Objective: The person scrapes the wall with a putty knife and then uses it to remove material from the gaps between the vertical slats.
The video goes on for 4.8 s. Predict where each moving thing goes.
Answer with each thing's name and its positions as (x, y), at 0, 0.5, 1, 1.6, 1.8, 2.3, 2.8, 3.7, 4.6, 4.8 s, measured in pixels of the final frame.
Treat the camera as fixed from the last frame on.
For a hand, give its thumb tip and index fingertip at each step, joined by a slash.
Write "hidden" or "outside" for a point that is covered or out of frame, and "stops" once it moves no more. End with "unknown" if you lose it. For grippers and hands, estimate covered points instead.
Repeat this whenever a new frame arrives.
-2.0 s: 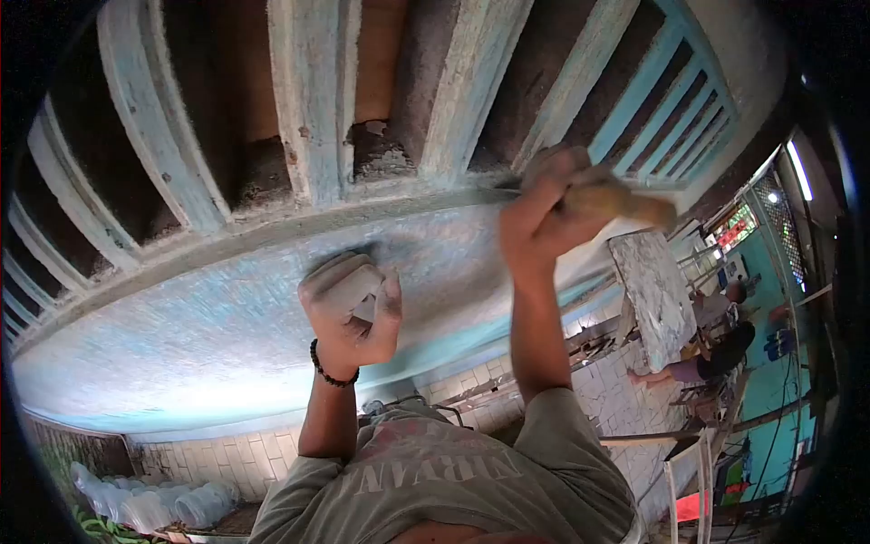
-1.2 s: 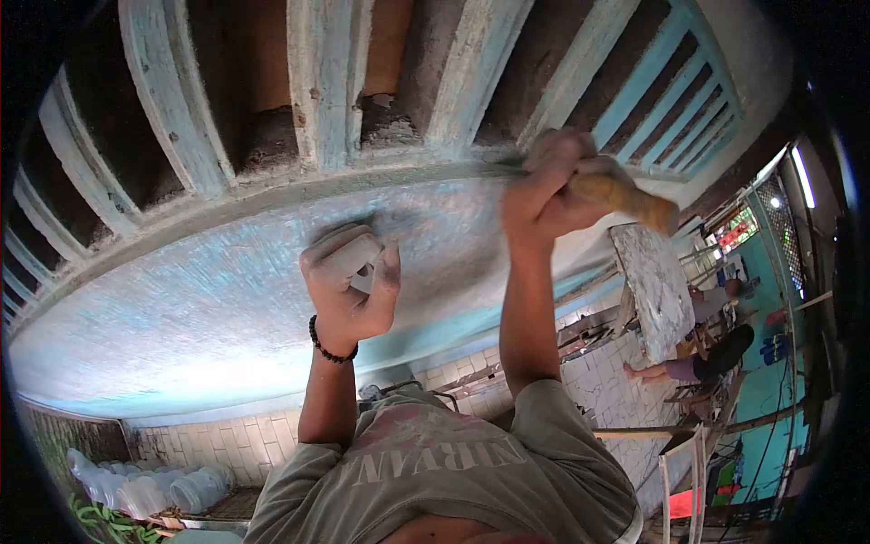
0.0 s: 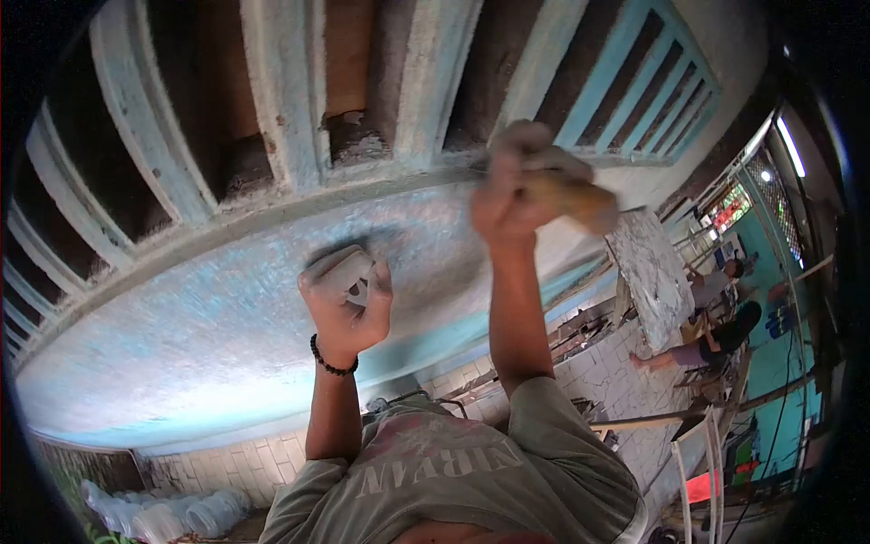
putty knife with yellow handle: (546, 188) (496, 221) (600, 161) (453, 266) (623, 206) (523, 196) (649, 192) (546, 216) (413, 287) (467, 274)
folded gray sandpaper: (347, 275) (361, 277) (349, 279) (337, 285) (410, 261) (413, 331) (362, 407) (423, 453) (425, 424) (382, 445)
left hand: (383, 262)/(367, 288) (398, 266)/(381, 287) (385, 264)/(373, 291) (350, 260)/(367, 278) (440, 241)/(435, 263) (442, 296)/(434, 313) (371, 386)/(378, 393) (431, 433)/(431, 430) (436, 387)/(437, 407) (390, 415)/(401, 420)
right hand: (506, 145)/(535, 156) (428, 177)/(444, 178) (563, 135)/(574, 148) (413, 290)/(441, 236) (578, 212)/(593, 195) (543, 208)/(538, 172) (631, 187)/(636, 174) (542, 217)/(556, 193) (422, 280)/(416, 255) (460, 251)/(475, 233)

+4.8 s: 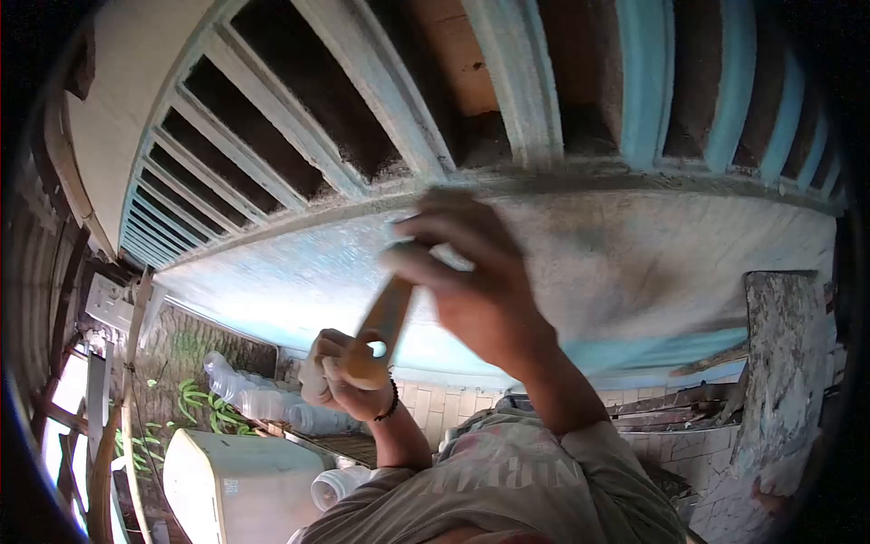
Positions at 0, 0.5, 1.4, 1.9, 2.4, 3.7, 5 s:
putty knife with yellow handle: (398, 288) (297, 286) (350, 158) (319, 191) (294, 185) (257, 196) (477, 352)
folded gray sandpaper: (315, 374) (285, 361) (262, 364) (266, 361) (261, 367) hidden hidden
left hand: (325, 359)/(352, 374) (288, 349)/(315, 364) (263, 356)/(281, 371) (268, 354)/(291, 366) (263, 358)/(288, 372) (341, 322)/(326, 289) (459, 327)/(466, 331)
right hand: (424, 267)/(395, 256) (313, 288)/(303, 273) (339, 202)/(336, 179) (320, 213)/(318, 197) (305, 215)/(303, 196) (267, 227)/(268, 217) (474, 373)/(484, 373)

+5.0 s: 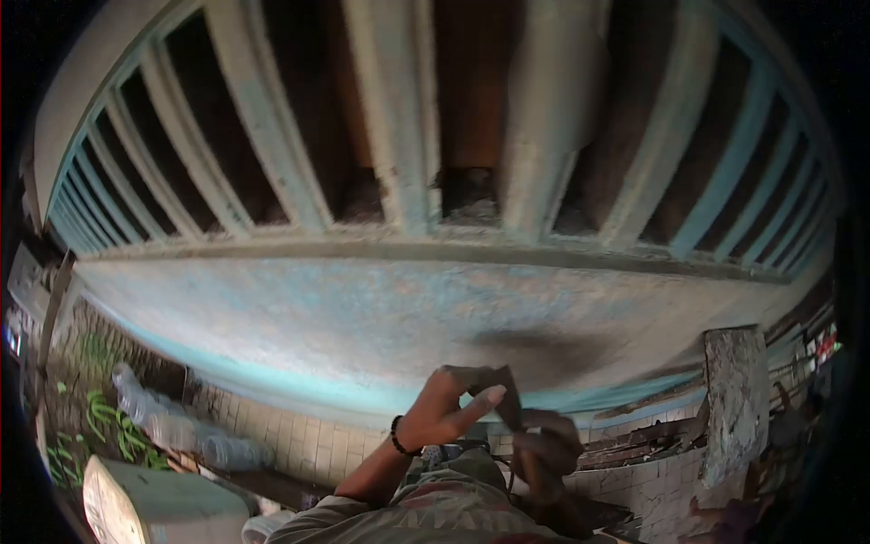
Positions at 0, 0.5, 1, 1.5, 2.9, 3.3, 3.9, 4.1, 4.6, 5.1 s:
putty knife with yellow handle: (514, 415) (568, 387) (589, 399) (573, 405) (654, 333) (663, 259) (666, 250) (661, 246) (701, 197) (716, 187)
left hand: (498, 392)/(495, 394) (560, 336)/(564, 364) (581, 352)/(571, 372) (568, 364)/(555, 384) (635, 330)/(620, 325) (563, 265)/(550, 225) (573, 275)/(558, 225) (568, 260)/(551, 209) (569, 270)/(552, 204) (569, 272)/(554, 207)
right hand: (510, 436)/(523, 435) (577, 423)/(575, 393) (572, 421)/(589, 391) (560, 424)/(575, 403) (645, 370)/(666, 334) (655, 300)/(673, 269) (652, 300)/(673, 266) (646, 295)/(667, 260) (677, 262)/(712, 212) (694, 250)/(721, 201)

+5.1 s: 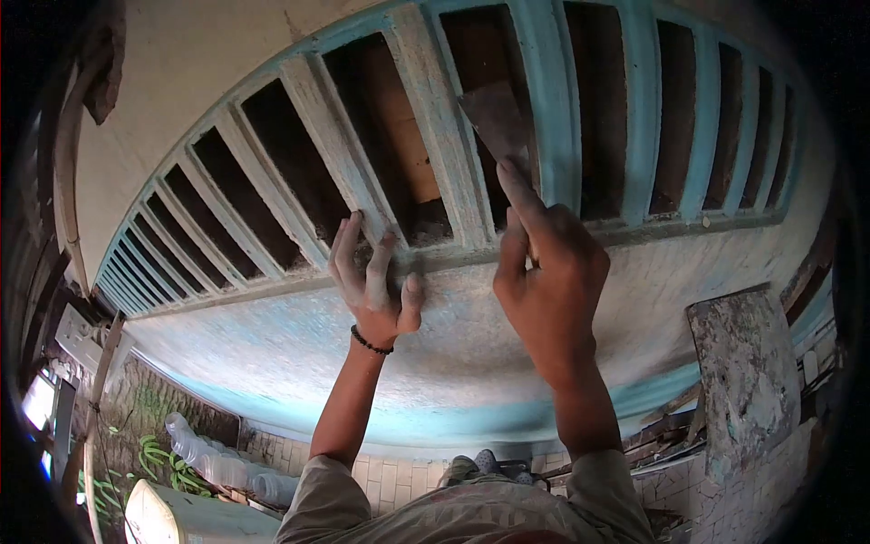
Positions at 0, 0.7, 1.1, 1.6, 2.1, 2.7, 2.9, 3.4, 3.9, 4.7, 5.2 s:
putty knife with yellow handle: (511, 155) (454, 62) (462, 32) (473, 27) (448, 34) (421, 36) (396, 44) (404, 43) (397, 30) (408, 81) (363, 103)
left hand: (413, 275)/(388, 231) (413, 291)/(391, 248) (402, 292)/(383, 252) (411, 297)/(383, 255) (385, 268)/(359, 224) (392, 271)/(370, 223) (394, 269)/(371, 220) (393, 277)/(377, 229) (388, 283)/(374, 234) (384, 241)/(319, 177) (396, 238)/(322, 174)
right hand: (524, 224)/(507, 167) (493, 97)/(482, 59) (520, 55)/(497, 14) (549, 50)/(528, 23) (512, 68)/(498, 39) (476, 51)/(467, 30) (441, 54)/(435, 31) (445, 61)/(445, 45) (426, 35)/(429, 18) (416, 133)/(438, 81) (375, 154)/(370, 96)

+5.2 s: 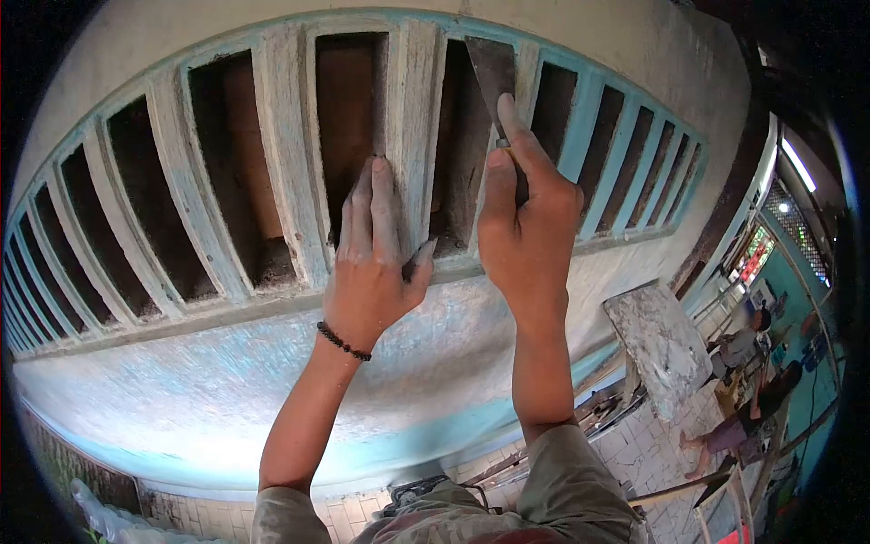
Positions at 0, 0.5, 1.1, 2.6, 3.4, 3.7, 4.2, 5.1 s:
putty knife with yellow handle: (502, 109) (516, 112) (574, 101) (550, 81) (549, 68) (565, 76) (545, 74) (561, 92)
right hand: (500, 158)/(506, 105) (520, 156)/(521, 113) (591, 129)/(582, 97) (581, 109)/(568, 76) (575, 95)/(561, 68) (591, 100)/(573, 69) (577, 100)/(562, 67) (587, 117)/(571, 85)

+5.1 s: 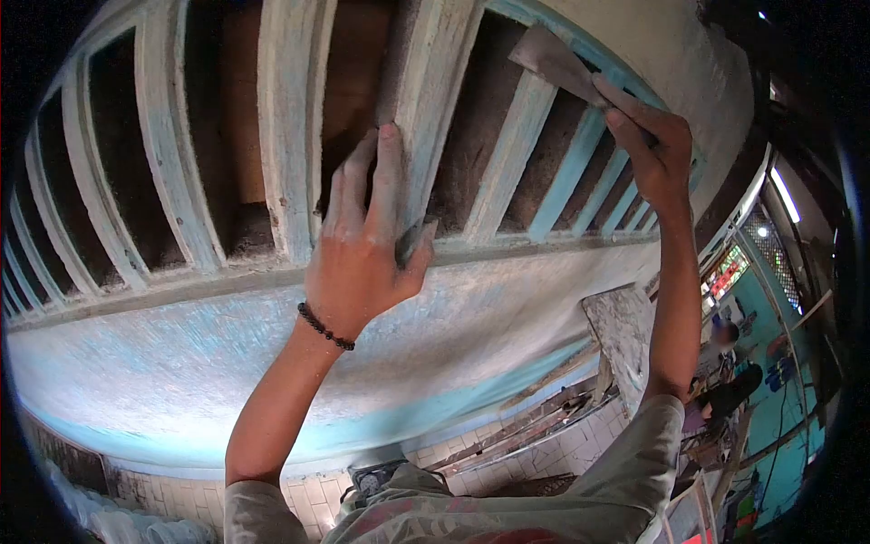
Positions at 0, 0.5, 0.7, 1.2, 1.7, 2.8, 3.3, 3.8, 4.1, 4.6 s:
putty knife with yellow handle: (587, 86) (594, 82) (596, 77) (622, 78) (586, 83) (575, 72) (582, 74) (571, 73) (557, 61) (567, 64)
right hand: (611, 116)/(598, 81) (607, 104)/(599, 72) (613, 105)/(605, 71) (630, 113)/(630, 80) (610, 129)/(592, 97) (608, 119)/(581, 85) (611, 112)/(586, 78) (606, 109)/(582, 83) (594, 95)/(564, 68) (596, 102)/(569, 72)

